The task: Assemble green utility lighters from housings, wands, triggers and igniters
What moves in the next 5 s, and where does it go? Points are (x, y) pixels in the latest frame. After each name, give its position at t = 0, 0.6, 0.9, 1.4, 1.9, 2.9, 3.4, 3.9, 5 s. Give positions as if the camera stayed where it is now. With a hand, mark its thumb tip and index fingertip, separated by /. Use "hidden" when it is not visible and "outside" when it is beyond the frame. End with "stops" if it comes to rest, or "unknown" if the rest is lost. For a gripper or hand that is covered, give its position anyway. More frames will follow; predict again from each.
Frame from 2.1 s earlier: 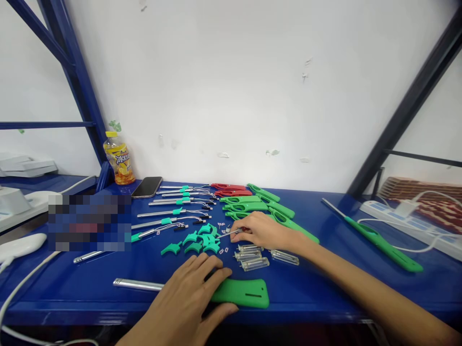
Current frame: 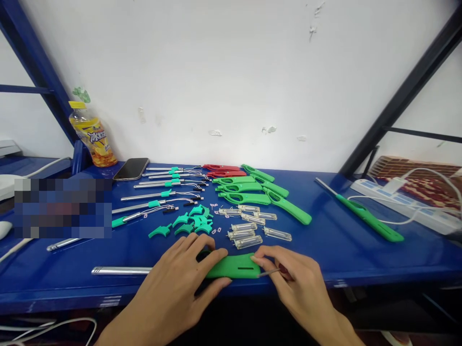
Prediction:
small screwdriver with purple and red handle: (280, 271) (274, 294) (278, 289) (321, 242) (280, 232) (276, 236) (274, 232) (269, 238) (274, 236)
right hand: (261, 258)/(254, 262) (260, 271)/(255, 275) (258, 267)/(253, 263) (301, 237)/(308, 244) (279, 224)/(272, 238) (264, 226)/(267, 232) (272, 224)/(267, 193) (270, 235)/(264, 209) (279, 232)/(266, 206)

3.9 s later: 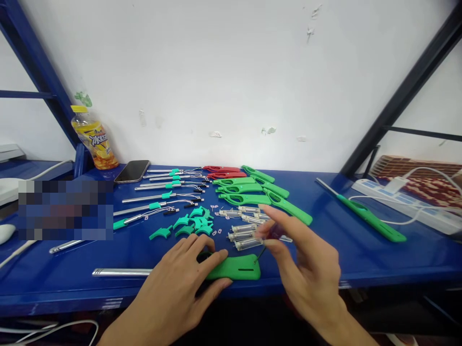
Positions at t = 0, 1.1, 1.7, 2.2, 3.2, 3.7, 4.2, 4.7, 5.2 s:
small screwdriver with purple and red handle: (269, 239) (275, 238) (275, 241) (267, 248) (273, 237) (274, 245) (277, 247) (273, 261) (305, 228)
right hand: (269, 236)/(263, 211) (279, 234)/(265, 207) (271, 235)/(278, 216) (273, 247)/(263, 225) (270, 233)/(270, 214) (276, 237)/(260, 221) (282, 240)/(265, 218) (279, 259)/(256, 256) (331, 231)/(333, 228)

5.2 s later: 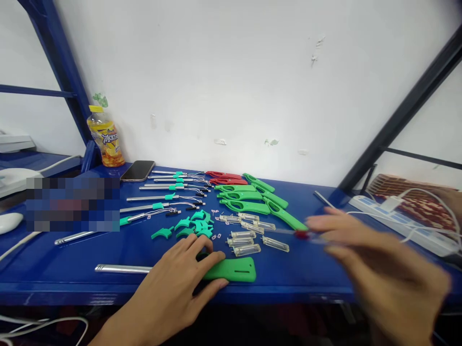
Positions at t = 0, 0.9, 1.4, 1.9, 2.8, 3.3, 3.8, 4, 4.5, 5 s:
assembled green utility lighter: (211, 270) (216, 307) (219, 260) (227, 252) (307, 209) (313, 215) (283, 221) (282, 221) (287, 220) (289, 217)
small screwdriver with purple and red handle: (302, 235) (315, 217) stops
left hand: (220, 277)/(225, 261) (211, 320)/(225, 282) (183, 257)/(221, 245) (182, 255)/(216, 243) (197, 252)/(217, 248) (198, 254)/(217, 249) (198, 254)/(218, 250) (198, 255)/(219, 249) stops
right hand: (326, 241)/(327, 237) (264, 343)/(256, 290) unknown

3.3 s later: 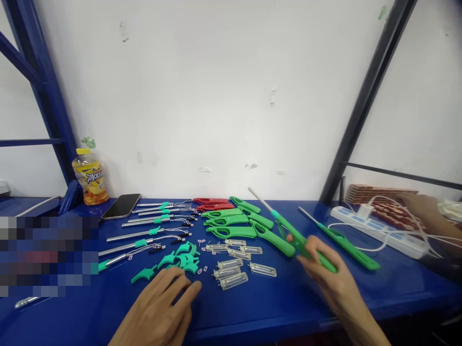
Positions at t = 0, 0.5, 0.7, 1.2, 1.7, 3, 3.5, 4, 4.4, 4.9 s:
assembled green utility lighter: (293, 235) (267, 245) (266, 245) (271, 244) (272, 240) (267, 245) (147, 263) (146, 268) (241, 221) (312, 236)
left hand: (183, 294)/(203, 286) (183, 294)/(205, 287) (183, 296)/(206, 285) (183, 299)/(205, 289) (183, 299)/(205, 288) (184, 297)/(207, 289) (180, 292)/(184, 244) (179, 288)/(187, 249) (189, 281)/(201, 274) (190, 276)/(200, 284)
right hand: (296, 256)/(318, 265) (279, 275)/(279, 288) (278, 277)/(276, 286) (283, 276)/(282, 285) (281, 270)/(273, 257) (279, 270)/(272, 242) (187, 302)/(169, 268) (187, 309)/(154, 284) (262, 241)/(242, 221) (316, 252)/(309, 246)

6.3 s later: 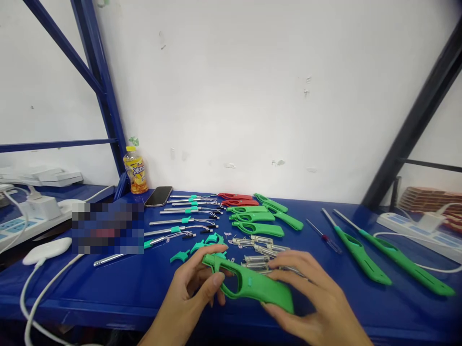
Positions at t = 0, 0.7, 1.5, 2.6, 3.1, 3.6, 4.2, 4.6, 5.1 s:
green housing half, smooth outer cover: (253, 284) (334, 230) (314, 251) stops
green housing half, hollow base: (251, 288) (240, 282) (247, 295) (246, 296) (247, 302) stops
metal wand with teal collar and wires: (147, 244) (147, 244) (147, 244) (149, 244) (206, 287) (197, 293) (198, 296) stops
left hand: (225, 270)/(226, 249) (221, 269)/(224, 266) (213, 290)/(220, 274) (152, 248)/(160, 235) (211, 289)/(225, 279) (195, 291)/(211, 289) (177, 300)/(214, 286) (169, 307)/(211, 285) (167, 309)/(214, 285)
right hand: (269, 293)/(272, 281) (343, 239)/(346, 234) (295, 288)/(287, 276) (272, 309)/(275, 308) (278, 313)/(279, 310) (278, 313)/(280, 309) (279, 314)/(280, 312) stops

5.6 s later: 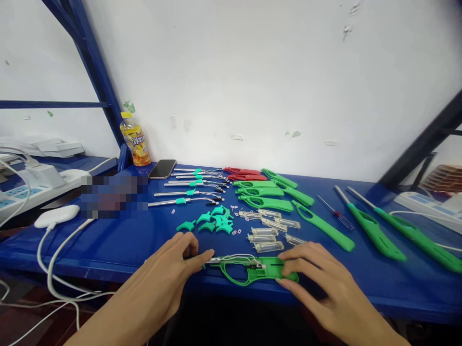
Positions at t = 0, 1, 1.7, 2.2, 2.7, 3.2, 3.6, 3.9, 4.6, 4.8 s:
green housing half, hollow base: (253, 270) (259, 269) (267, 262) stops
metal wand with teal collar and wires: (202, 262) (212, 259) (222, 251) stops
teal plastic trigger: hidden hidden hidden hidden hidden hidden (227, 222) (238, 222) (257, 267) (255, 256)
left hand: (174, 271)/(218, 252) (183, 265)/(223, 254) (191, 256)/(232, 247) (202, 251)/(232, 238) (220, 223)/(224, 228) (218, 222)/(229, 224) (224, 223)/(235, 227) (234, 222)/(241, 218) (230, 255)/(258, 264) (236, 249)/(255, 253)
right hand: (284, 280)/(285, 281) (271, 273)/(269, 269) (279, 261)/(276, 264) stops

